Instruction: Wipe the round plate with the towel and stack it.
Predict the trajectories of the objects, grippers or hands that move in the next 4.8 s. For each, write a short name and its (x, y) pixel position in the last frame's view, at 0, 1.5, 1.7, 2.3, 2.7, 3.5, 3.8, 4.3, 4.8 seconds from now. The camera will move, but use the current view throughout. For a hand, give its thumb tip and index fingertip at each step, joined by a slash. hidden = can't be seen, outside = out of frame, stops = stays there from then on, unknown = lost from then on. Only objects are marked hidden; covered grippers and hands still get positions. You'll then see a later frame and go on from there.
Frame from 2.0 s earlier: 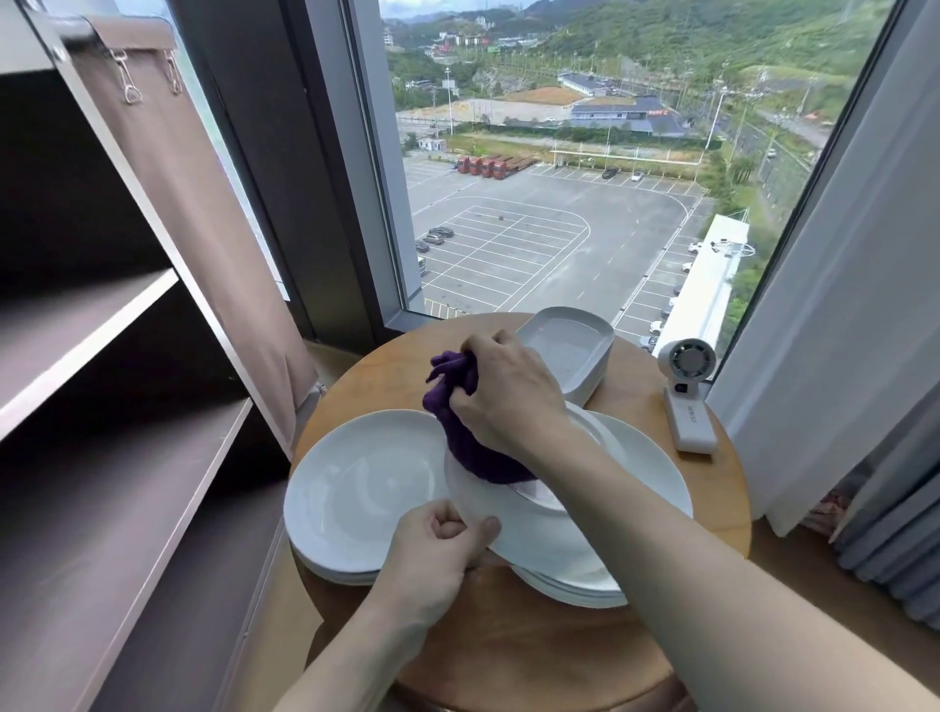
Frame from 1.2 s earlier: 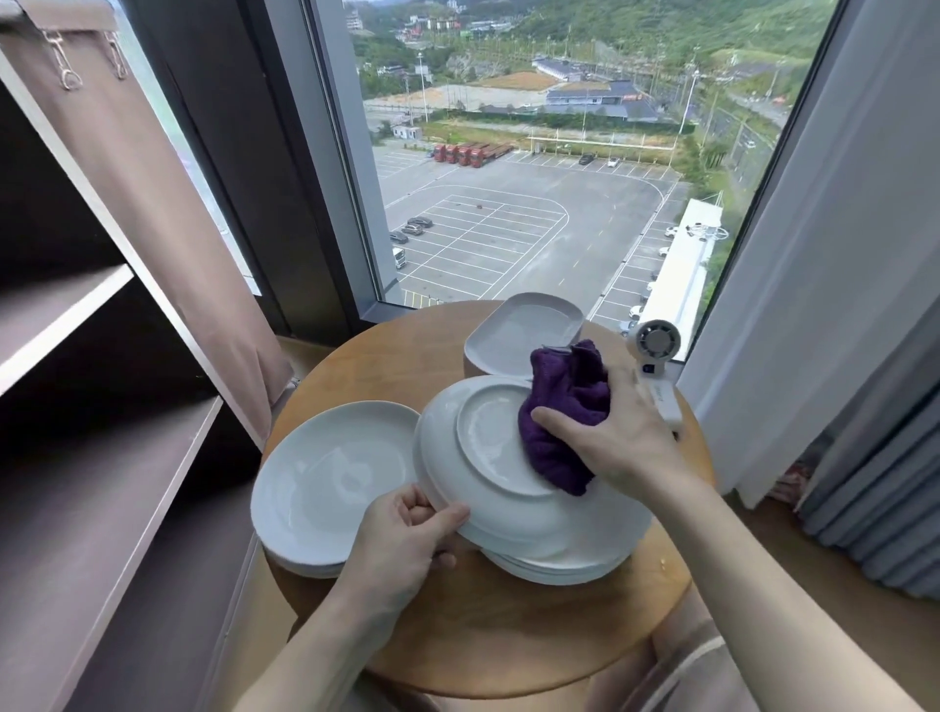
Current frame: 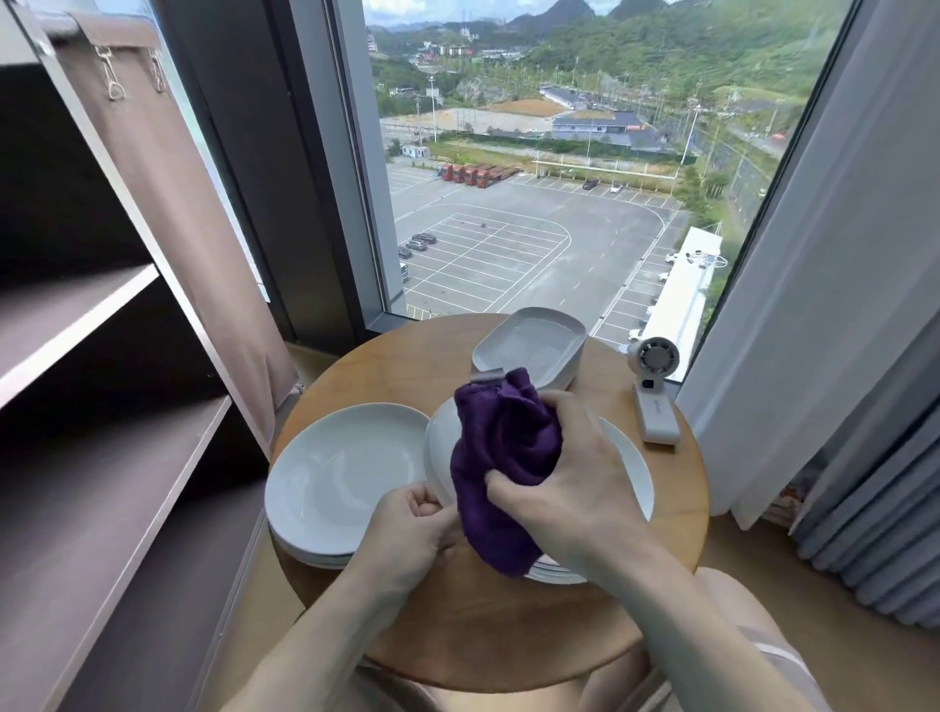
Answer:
purple towel: (502, 458) (663, 459) (663, 462) (653, 463) (643, 467) (623, 468) (627, 468) (624, 469) (619, 471)
round white plate: (445, 448) (513, 462) (515, 464) (513, 463) (508, 465) (428, 391) (382, 422) (358, 467) (358, 467)
left hand: (479, 497)/(462, 512) (473, 496)/(468, 496) (477, 499)/(471, 485) (472, 503)/(475, 470) (466, 492)/(467, 452) (399, 474)/(422, 445) (355, 536)/(387, 495) (343, 543)/(379, 518) (410, 528)/(394, 522)
right hand: (487, 480)/(512, 404) (644, 465)/(671, 425) (643, 468)/(669, 426) (630, 470)/(663, 428) (628, 480)/(657, 422) (607, 486)/(638, 422) (607, 483)/(640, 424) (605, 485)/(637, 426) (602, 488)/(633, 427)

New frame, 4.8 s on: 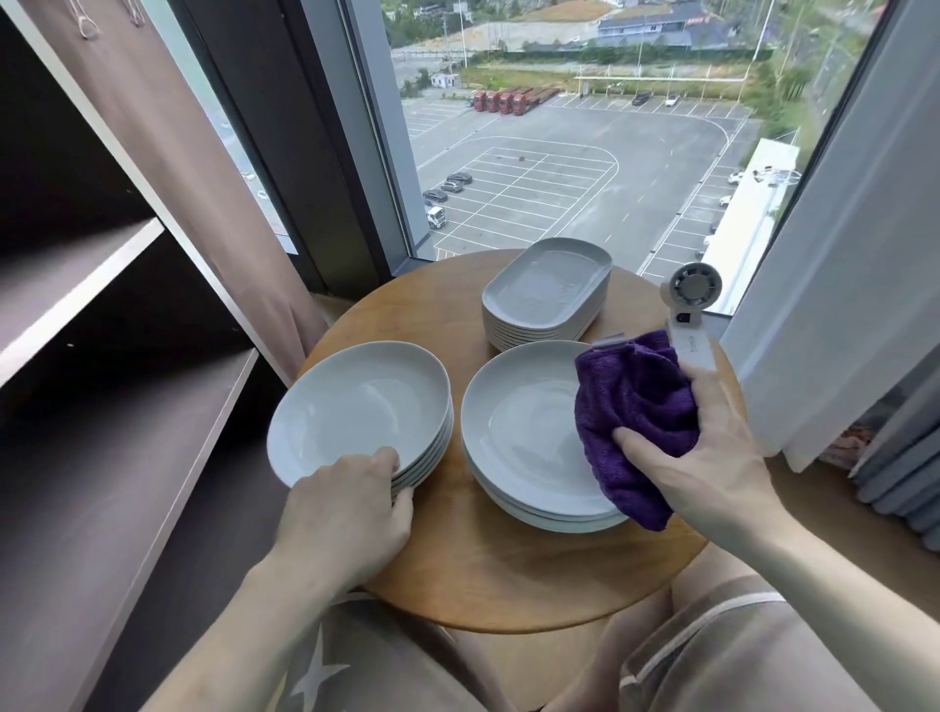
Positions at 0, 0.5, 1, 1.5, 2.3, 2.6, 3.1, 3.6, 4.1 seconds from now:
purple towel: (634, 415) (609, 427) (604, 449) (593, 457) (517, 467) (504, 450) (597, 411) (543, 447) (518, 395)
left hand: (409, 475)/(395, 469) (491, 509)/(494, 449) (501, 512)/(505, 452) (496, 499)/(481, 407) (491, 507)/(473, 405) (487, 504)/(471, 401) (489, 498)/(491, 419) (489, 495)/(490, 415) (483, 494)/(492, 424)
right hand: (615, 433)/(653, 365) (604, 438)/(630, 364) (593, 461)/(624, 414) (576, 457)/(595, 377) (493, 478)/(514, 439) (484, 449)/(521, 426) (566, 414)/(590, 397) (531, 471)/(534, 411) (502, 425)/(509, 360)

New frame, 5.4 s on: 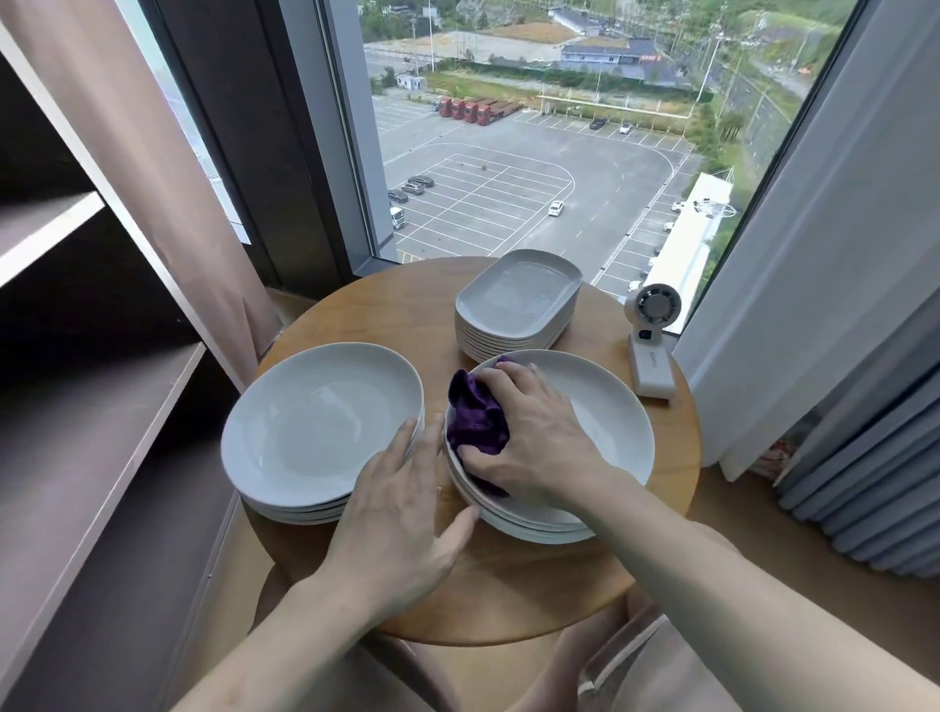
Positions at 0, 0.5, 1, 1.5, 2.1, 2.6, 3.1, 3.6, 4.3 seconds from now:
purple towel: (477, 418) (517, 388) (549, 429) (490, 430) (481, 390) (527, 396) (520, 449) (475, 414) (551, 426)
left hand: (482, 501)/(442, 402) (463, 503)/(465, 447) (460, 498)/(464, 444) (460, 497)/(441, 406) (453, 504)/(467, 431) stops
right hand: (457, 446)/(471, 379) (496, 423)/(521, 359) (527, 458)/(559, 402) (474, 462)/(498, 415) (461, 425)/(493, 369) (511, 428)/(534, 365) (500, 466)/(533, 425) (456, 429)/(488, 398) (522, 432)/(553, 383)

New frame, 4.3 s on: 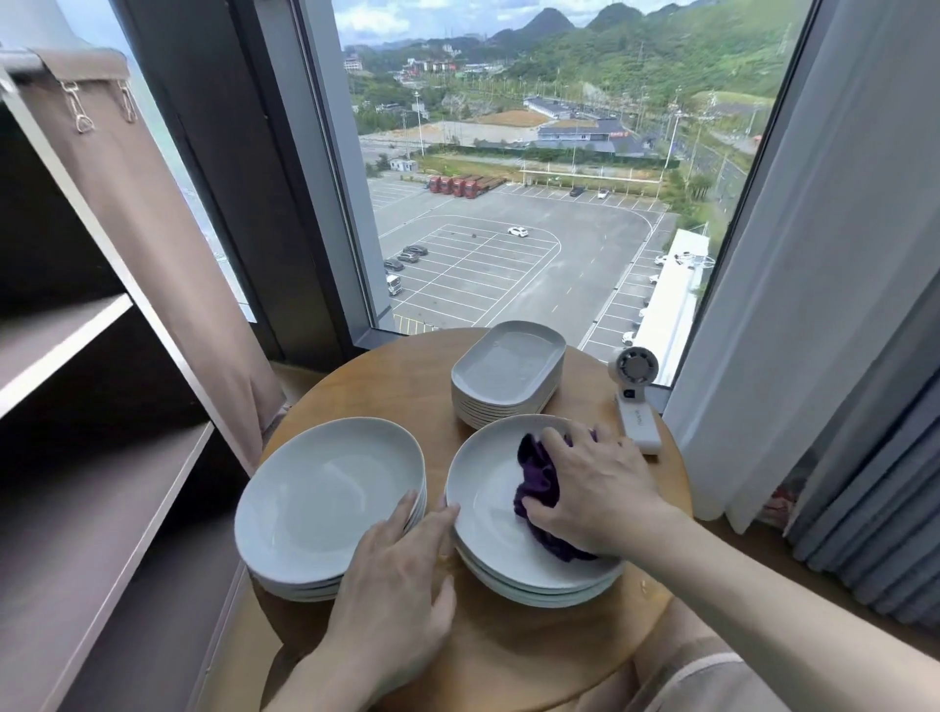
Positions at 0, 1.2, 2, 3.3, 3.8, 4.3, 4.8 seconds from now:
purple towel: (543, 489) (511, 453) (541, 519) (503, 509) (541, 498) (555, 517) (574, 510)
left hand: (450, 574)/(460, 498) (452, 575)/(461, 503) (453, 571)/(460, 500) (456, 572)/(465, 497) (453, 568)/(465, 495) (495, 573)/(473, 501) (519, 582)/(518, 561)
right hand: (517, 497)/(543, 447) (482, 474)/(503, 423) (508, 546)/(524, 483) (488, 551)/(504, 465) (528, 538)/(533, 455) (548, 562)/(548, 470) (565, 555)/(565, 464)

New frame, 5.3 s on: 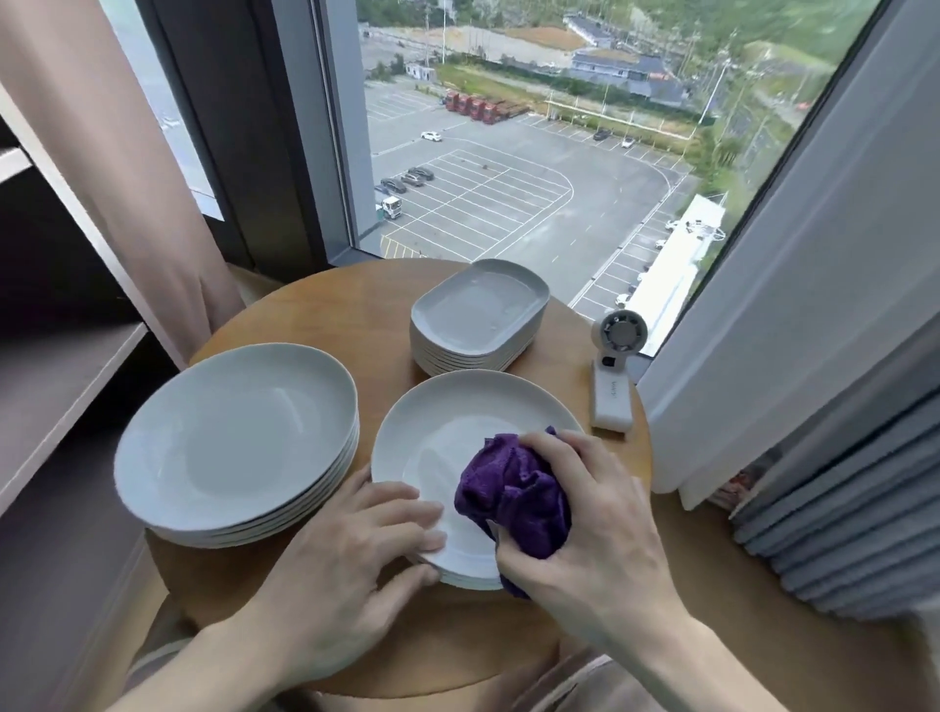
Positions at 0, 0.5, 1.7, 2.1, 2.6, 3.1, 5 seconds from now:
purple towel: (514, 496) (526, 497) (644, 443) (621, 446) (609, 449) (582, 465) (370, 399)
round white plate: (474, 470) (473, 474) (495, 475) (470, 420) (459, 446) (454, 460) (445, 490)
left hand: (440, 569)/(445, 547) (447, 559)/(450, 549) (435, 513)/(443, 516) (379, 438)/(416, 435) (367, 442)/(392, 427) (362, 447)/(392, 432) (332, 415)/(408, 436)
right hand: (495, 544)/(513, 442) (508, 537)/(524, 438) (649, 414)/(636, 399) (621, 425)/(610, 411) (591, 435)/(605, 399) (553, 463)/(584, 401) (334, 408)/(367, 353)

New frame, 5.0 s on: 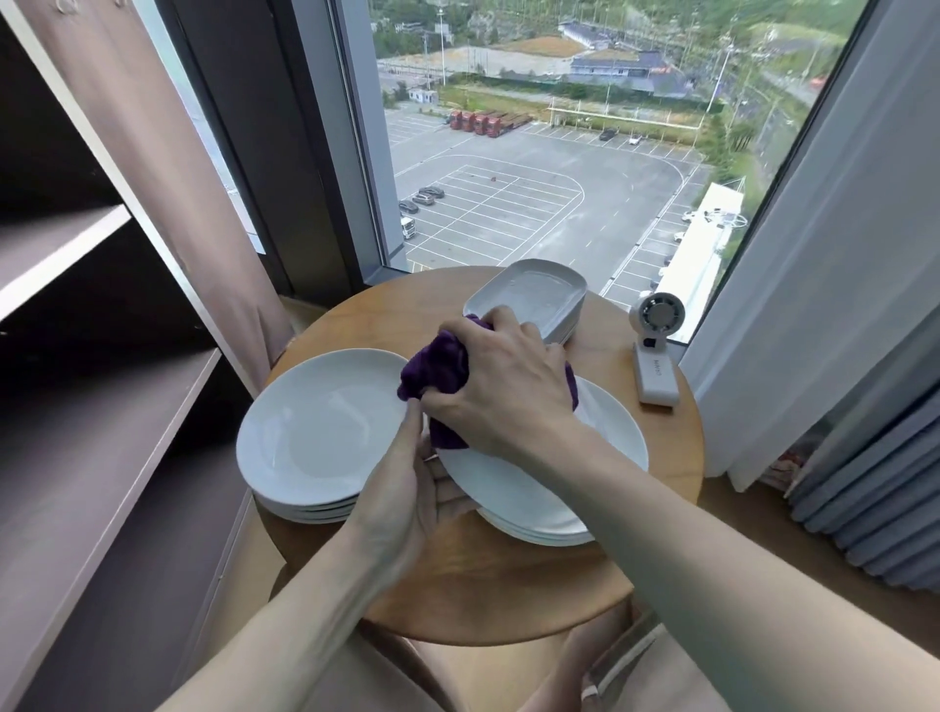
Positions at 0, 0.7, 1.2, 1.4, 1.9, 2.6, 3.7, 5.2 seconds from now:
purple towel: (448, 382) (504, 344) (580, 393) (567, 415) (433, 370) (587, 361) (534, 489) (546, 451)
round white plate: (521, 455) (521, 434) (523, 432) (520, 430) (519, 437) (521, 431) (526, 430) (515, 427)
left hand: (418, 396)/(479, 415) (475, 464)/(478, 450) (479, 461)/(475, 438) (481, 460)/(478, 438) (492, 467)/(491, 460) (485, 466)/(480, 454) (496, 470)/(495, 462) (497, 467)/(484, 450)
right hand: (420, 390)/(441, 343) (486, 340)/(508, 310) (566, 394)/(595, 357) (550, 422)/(578, 376) (406, 389)/(426, 337) (572, 346)/(586, 356) (526, 520)/(550, 445) (521, 507)/(550, 397)

